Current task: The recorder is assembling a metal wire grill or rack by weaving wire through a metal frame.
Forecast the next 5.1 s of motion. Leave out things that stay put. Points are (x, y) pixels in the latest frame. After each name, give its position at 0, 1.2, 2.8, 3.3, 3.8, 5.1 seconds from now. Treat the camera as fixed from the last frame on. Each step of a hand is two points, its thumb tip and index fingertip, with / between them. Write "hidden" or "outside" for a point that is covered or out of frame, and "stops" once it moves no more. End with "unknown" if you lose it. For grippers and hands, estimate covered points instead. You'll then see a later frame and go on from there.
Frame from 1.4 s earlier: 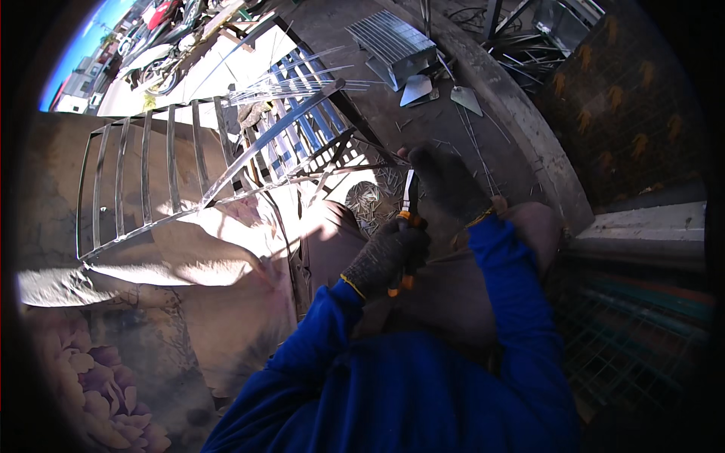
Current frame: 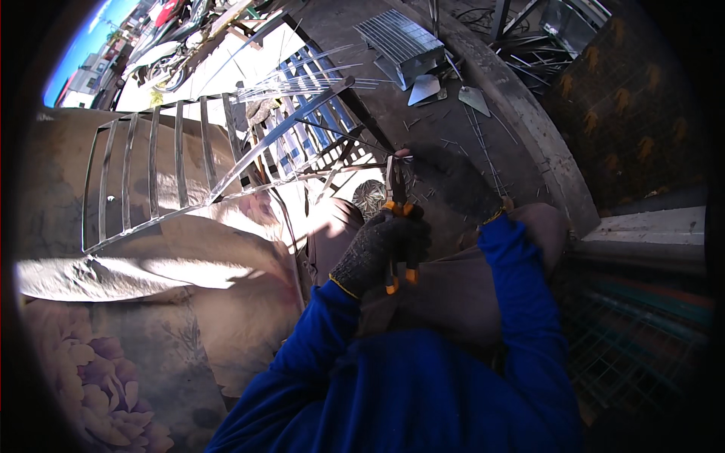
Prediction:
thin metal wire rod: (351, 168) (352, 149) (359, 165) stops
left hand: (408, 222)/(420, 219) (404, 226)/(413, 228) (407, 247)/(409, 246) (400, 239)/(405, 234) (403, 216)/(400, 217) (407, 232)/(412, 232)
right hand: (412, 168)/(403, 153) (412, 168)/(405, 149) (407, 174)/(422, 193) (401, 177)/(412, 196) stops

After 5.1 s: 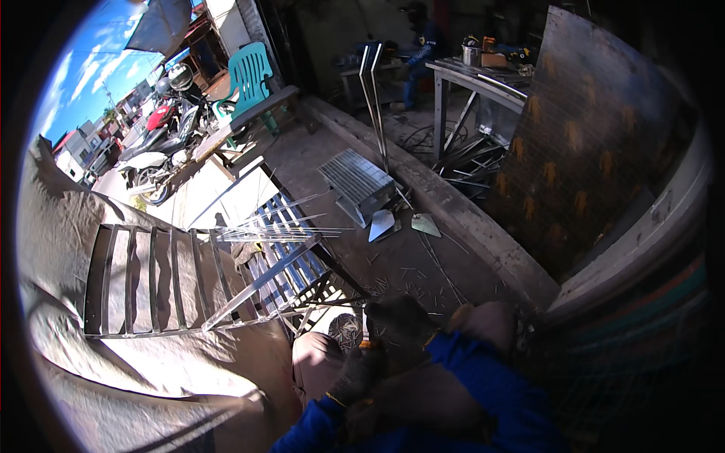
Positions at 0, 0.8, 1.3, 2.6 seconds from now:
left hand: (378, 353)/(382, 353) (380, 345)/(381, 342) (390, 357)/(396, 354) (377, 361)/(386, 351)
right hand: (367, 311)/(378, 321) (371, 311)/(380, 321) (373, 303)/(382, 305) (375, 308)/(371, 293)

